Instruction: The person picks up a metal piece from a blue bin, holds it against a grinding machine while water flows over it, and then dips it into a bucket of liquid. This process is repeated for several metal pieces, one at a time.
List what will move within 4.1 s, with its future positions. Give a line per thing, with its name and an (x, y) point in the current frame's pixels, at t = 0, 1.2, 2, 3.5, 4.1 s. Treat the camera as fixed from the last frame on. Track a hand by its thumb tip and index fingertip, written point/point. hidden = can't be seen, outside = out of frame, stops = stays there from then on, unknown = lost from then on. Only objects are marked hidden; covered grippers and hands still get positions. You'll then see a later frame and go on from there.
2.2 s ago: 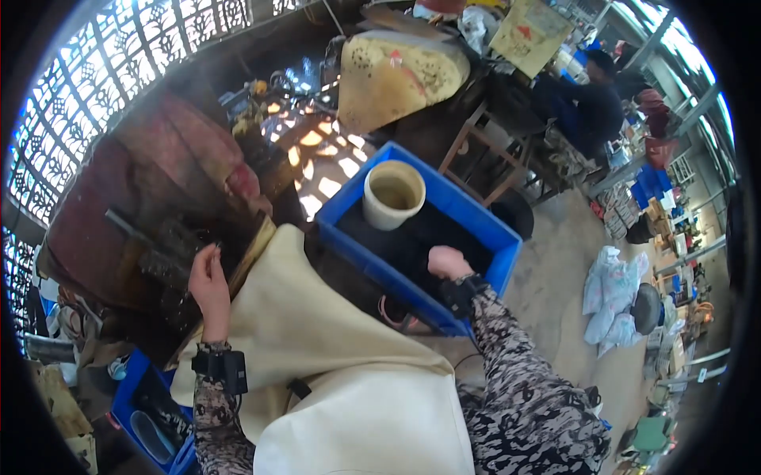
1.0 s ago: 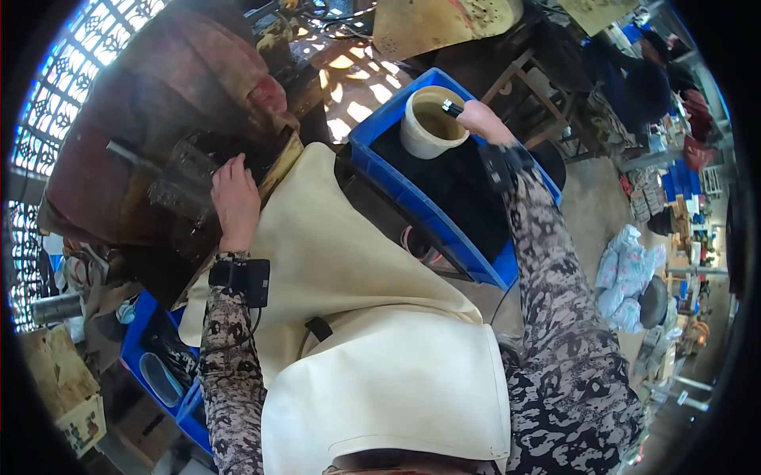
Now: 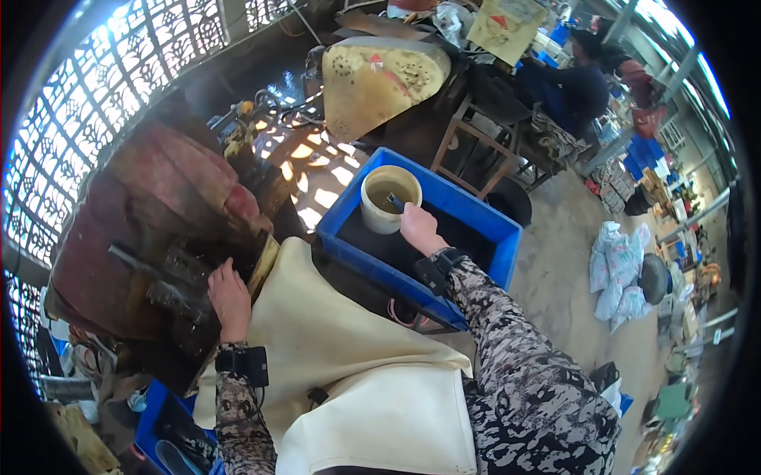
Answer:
flat dark metal piece: (396, 202) (429, 244) hidden hidden hidden
left hand: (236, 273)/(230, 259) (235, 269)/(231, 257) (235, 269)/(231, 260) (241, 269)/(235, 257) (169, 391)/(159, 383)
right hand: (406, 217)/(409, 216) (422, 253)/(422, 258) (418, 253)/(439, 252) (425, 250)/(427, 259) (438, 203)/(441, 214)

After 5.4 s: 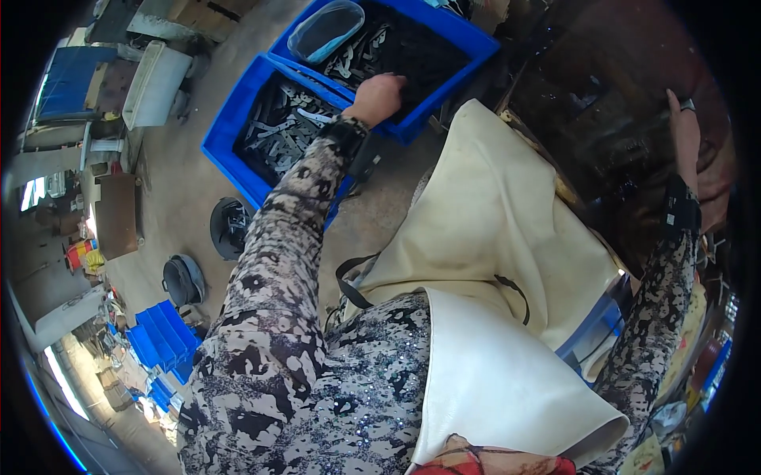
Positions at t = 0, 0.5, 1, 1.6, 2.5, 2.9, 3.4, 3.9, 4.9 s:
flat dark metal piece: hidden hidden hidden (393, 39) (532, 75) (559, 101) (565, 95) (561, 98) (554, 90)
left hand: (396, 90)/(404, 83) (392, 86)/(400, 76) (354, 51)/(355, 48) (386, 25)/(402, 19) (536, 89)/(542, 89) (547, 107)/(561, 104) (550, 102)/(567, 85) (545, 95)/(556, 84) (527, 106)/(539, 101)
right hand: (667, 90)/(679, 115) (648, 93)/(647, 84) (666, 73)/(656, 66) (658, 64)/(654, 61) (658, 66)/(655, 61) (670, 70)/(662, 78) (664, 76)/(665, 90) stops

